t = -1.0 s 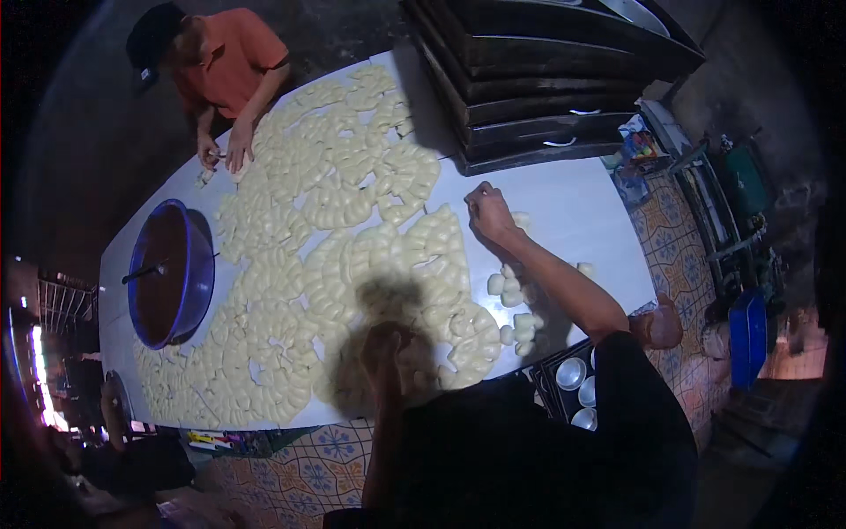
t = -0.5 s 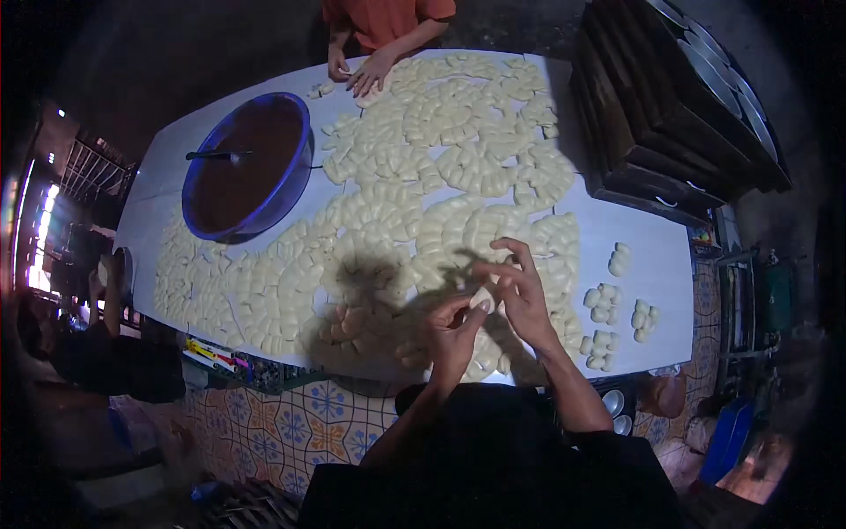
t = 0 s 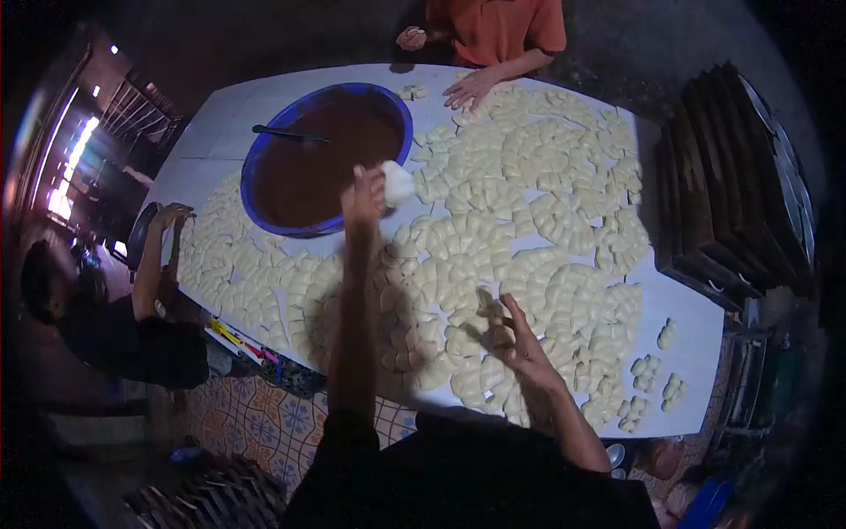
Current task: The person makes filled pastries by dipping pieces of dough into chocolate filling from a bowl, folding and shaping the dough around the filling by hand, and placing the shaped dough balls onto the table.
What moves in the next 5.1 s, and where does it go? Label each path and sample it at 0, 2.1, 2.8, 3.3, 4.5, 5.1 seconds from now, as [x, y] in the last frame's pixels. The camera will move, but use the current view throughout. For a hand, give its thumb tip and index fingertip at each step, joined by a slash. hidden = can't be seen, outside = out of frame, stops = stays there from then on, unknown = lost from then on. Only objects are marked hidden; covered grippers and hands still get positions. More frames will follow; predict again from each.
pale dough piece: hidden hidden [576, 384] [497, 318] [544, 363] [612, 391]
left hand: [360, 177]/[382, 175] [575, 379]/[576, 366] [569, 383]/[568, 373] [401, 309]/[464, 293] [536, 367]/[537, 351] [612, 403]/[610, 360]
right hand: [504, 360]/[503, 295] [670, 346]/[670, 335] [579, 392]/[582, 379] [494, 355]/[498, 299] [554, 366]/[559, 349] [618, 398]/[609, 380]

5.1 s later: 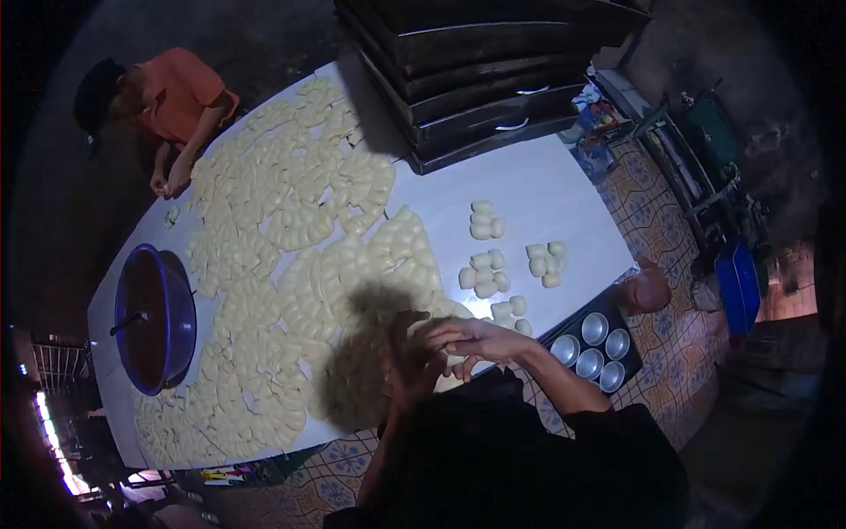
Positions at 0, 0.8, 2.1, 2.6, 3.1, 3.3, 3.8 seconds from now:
pale dough piece: hidden hidden [192, 309] [220, 334] [327, 366] [351, 368] [410, 350]
left hand: [439, 349]/[401, 312] [374, 361]/[363, 350] [152, 333]/[179, 306] [167, 342]/[212, 317] [321, 369]/[312, 351] [340, 367]/[353, 361] [411, 352]/[404, 352]
right hand: [448, 337]/[431, 324] [443, 291]/[428, 276] [274, 374]/[279, 316] [283, 339]/[281, 319] [337, 361]/[325, 355] [356, 360]/[349, 349] [410, 342]/[404, 335]

